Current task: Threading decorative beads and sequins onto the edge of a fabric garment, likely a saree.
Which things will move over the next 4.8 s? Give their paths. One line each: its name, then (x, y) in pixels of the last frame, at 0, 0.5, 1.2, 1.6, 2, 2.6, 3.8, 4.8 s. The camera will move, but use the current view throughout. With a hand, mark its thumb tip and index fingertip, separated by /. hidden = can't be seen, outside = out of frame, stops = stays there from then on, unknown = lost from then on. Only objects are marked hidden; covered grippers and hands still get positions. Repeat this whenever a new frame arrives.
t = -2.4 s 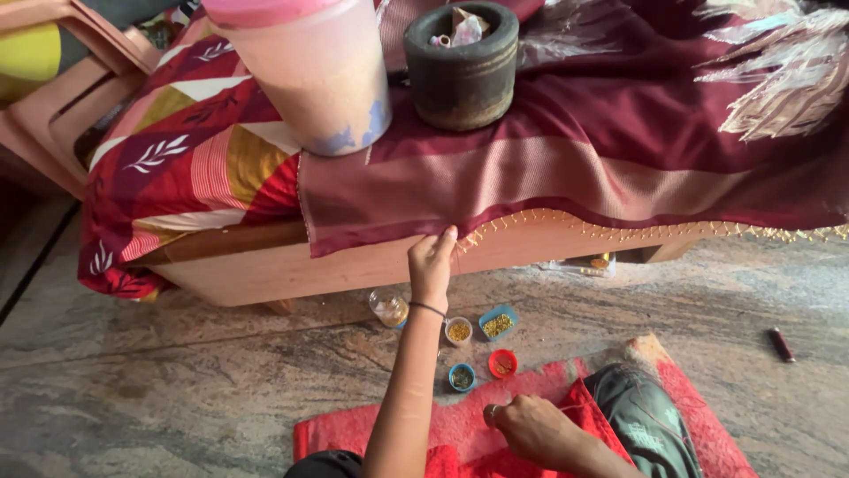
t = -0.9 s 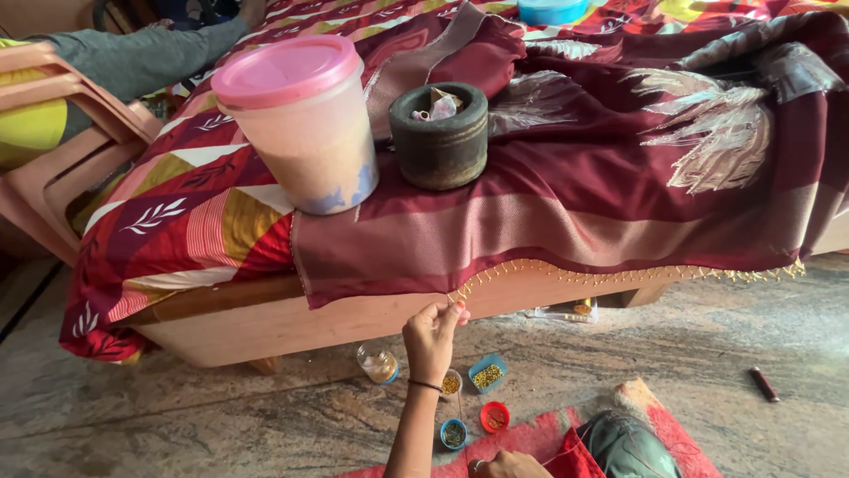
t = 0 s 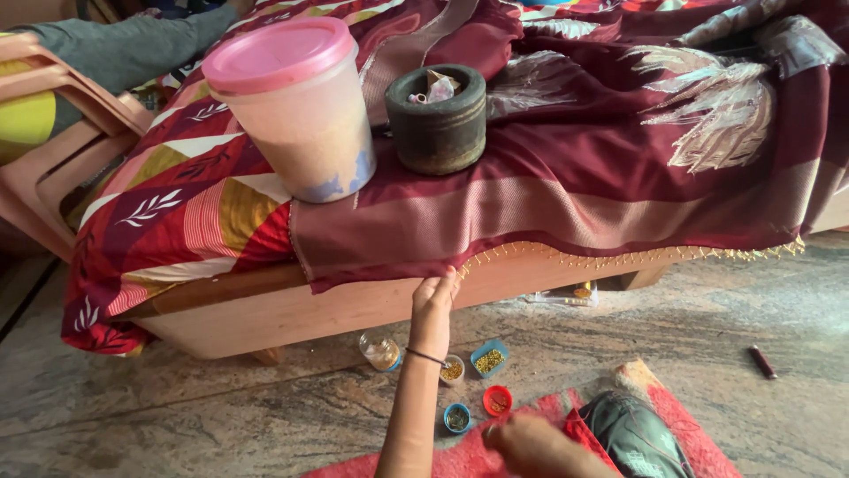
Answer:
maroon saree with gold beaded edge: (577, 166) (573, 162) (553, 160) stops
needle with maroon thread: (458, 372) hidden hidden hidden hidden hidden hidden (450, 350)
left hand: (447, 275)/(451, 286) (427, 268)/(446, 268) (416, 266)/(439, 269) (454, 276)/(456, 267) (456, 277)/(456, 275) (461, 272)/(461, 271) (454, 271)/(456, 267) (440, 269)/(442, 266)
right hand: (508, 446)/(506, 441) (593, 246)/(568, 251) (623, 250)/(608, 250) (641, 245)/(628, 242) (679, 242)/(671, 240) (684, 243)/(677, 240) (690, 246)/(684, 242) (521, 274)/(509, 272)

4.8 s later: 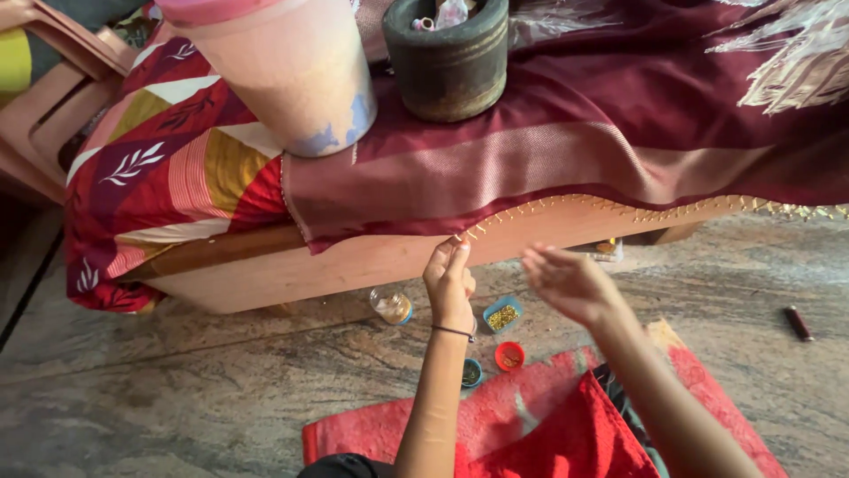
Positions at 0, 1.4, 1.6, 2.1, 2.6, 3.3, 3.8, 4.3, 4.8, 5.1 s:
maroon saree with gold beaded edge: (597, 113) (585, 137) (594, 133) (600, 131) (593, 134) (596, 133) (599, 133) (604, 130) (606, 116) (616, 118)
needle with maroon thread: (474, 332) (474, 270) (476, 261) (477, 258) (475, 253) (470, 245) (470, 246) (468, 241) hidden hidden
left hand: (463, 243)/(465, 238) (470, 244)/(471, 243) (470, 245)/(472, 244) (475, 247)/(478, 252) (474, 247)/(474, 252) (464, 246)/(465, 250) (466, 251)/(467, 257) (464, 245)/(464, 250) (475, 226)/(483, 228) (492, 239)/(494, 226)
right hand: (555, 247)/(540, 244) (491, 240)/(484, 243) (490, 240)/(485, 243) (495, 240)/(492, 244) (489, 241)/(478, 242) (485, 242)/(479, 241) (483, 242)/(478, 242) (551, 211)/(527, 213) (617, 194)/(590, 198) (643, 194)/(612, 202)

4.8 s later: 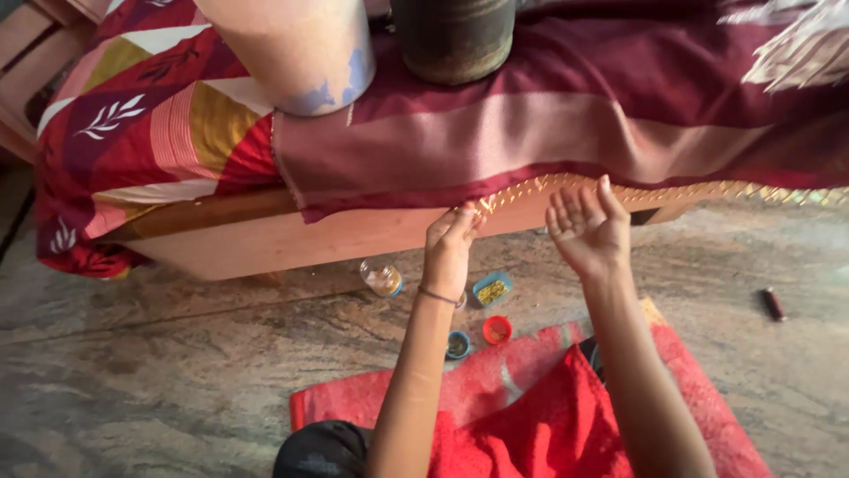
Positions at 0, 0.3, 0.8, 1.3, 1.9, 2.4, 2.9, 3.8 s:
maroon saree with gold beaded edge: (597, 93) (601, 94) (611, 95) (609, 93) (413, 154) stops
needle with maroon thread: hidden hidden hidden hidden (473, 233) (452, 273) (462, 284) (395, 308)
left hand: (465, 210)/(473, 211) (481, 222)/(483, 210) (505, 219)/(507, 207) (510, 218)/(510, 214) (510, 265)/(511, 259) (455, 311)/(460, 307) (464, 314)/(468, 310) (390, 313)/(397, 310)
right hand: (607, 180)/(581, 184) (633, 181)/(602, 189) (665, 187)/(651, 190) (671, 185)/(659, 190) (649, 208)/(624, 204) outside/(692, 411) outside (679, 398)/(663, 390)

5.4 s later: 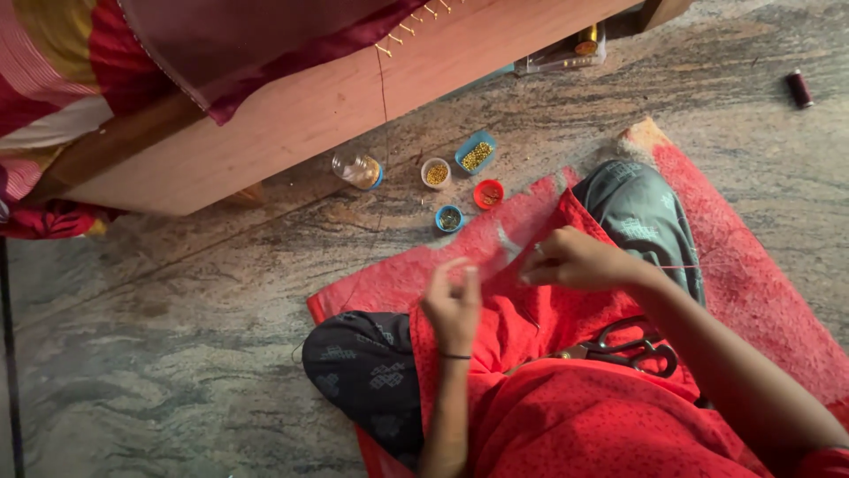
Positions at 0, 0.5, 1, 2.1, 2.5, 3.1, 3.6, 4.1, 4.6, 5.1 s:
needle with maroon thread: (484, 263) (535, 254) (532, 249) (395, 226) (398, 237) (393, 209) (476, 218) (448, 250) (446, 269) (458, 292)
right hand: (527, 279)/(523, 275) (685, 187)/(681, 185) (736, 148)/(735, 145) (607, 162)/(609, 166) (606, 163)/(609, 166) (603, 165)/(600, 161) (495, 216)/(495, 213) (466, 260)/(460, 251) (469, 282)/(459, 268) (478, 304)/(471, 296)

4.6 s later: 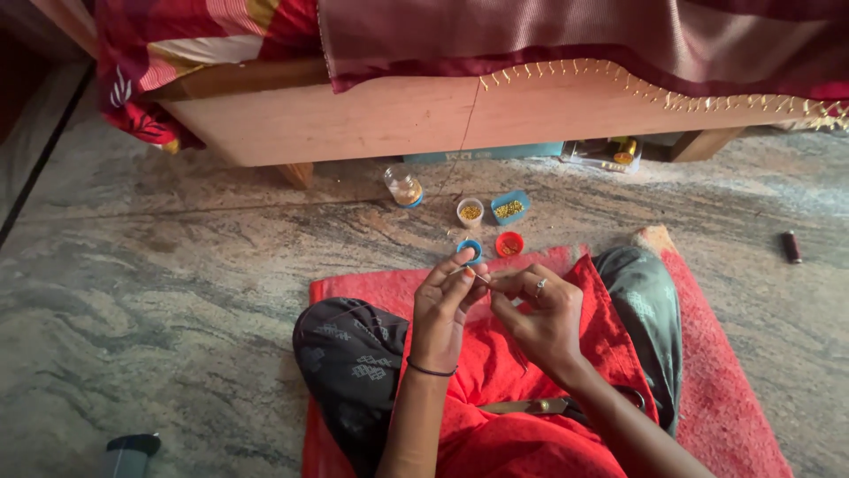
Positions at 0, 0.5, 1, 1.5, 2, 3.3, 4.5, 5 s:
needle with maroon thread: (480, 279) (486, 301) (494, 325) (497, 343) (364, 370) (434, 273) (519, 287) (532, 229)
left hand: (464, 273)/(469, 252) (473, 298)/(474, 276) (476, 321)/(478, 303) (497, 347)/(493, 324) (512, 380)/(507, 349) (559, 338)/(552, 325) (517, 287)/(522, 257) (476, 252)/(487, 239)
right hand: (498, 295)/(494, 279) (502, 316)/(499, 305) (505, 340)/(503, 331) (505, 357)/(501, 336) (516, 384)/(505, 365) (546, 364)/(549, 330) (524, 284)/(523, 287) (595, 201)/(602, 197)

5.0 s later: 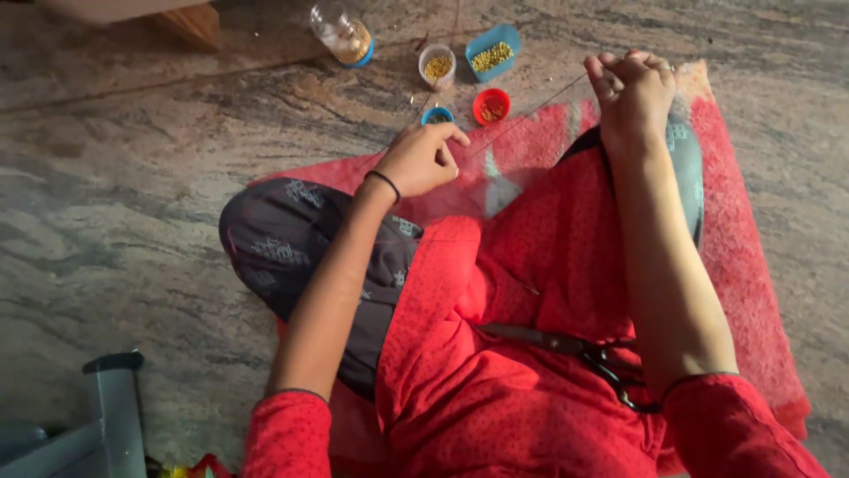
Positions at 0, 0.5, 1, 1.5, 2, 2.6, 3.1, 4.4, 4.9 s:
needle with maroon thread: (524, 117) (554, 90) (468, 166) (465, 153) (470, 158) (477, 153) (525, 104) (534, 142) (528, 139)
left hand: (448, 158)/(462, 138) (486, 142)/(505, 102) (441, 66)/(447, 52) (424, 52)/(423, 58) (428, 66)/(423, 62) (478, 64)/(478, 68) (506, 79)/(518, 81) (485, 52)/(483, 53) (482, 38)/(472, 37)
right hand: (619, 63)/(630, 55) (611, 63)/(613, 60) (600, 59)/(601, 56) (582, 62)/(584, 55) (573, 78)/(579, 71) (570, 83)/(574, 76) (549, 84)/(548, 78) (548, 107)/(549, 106) (540, 101)/(540, 101)

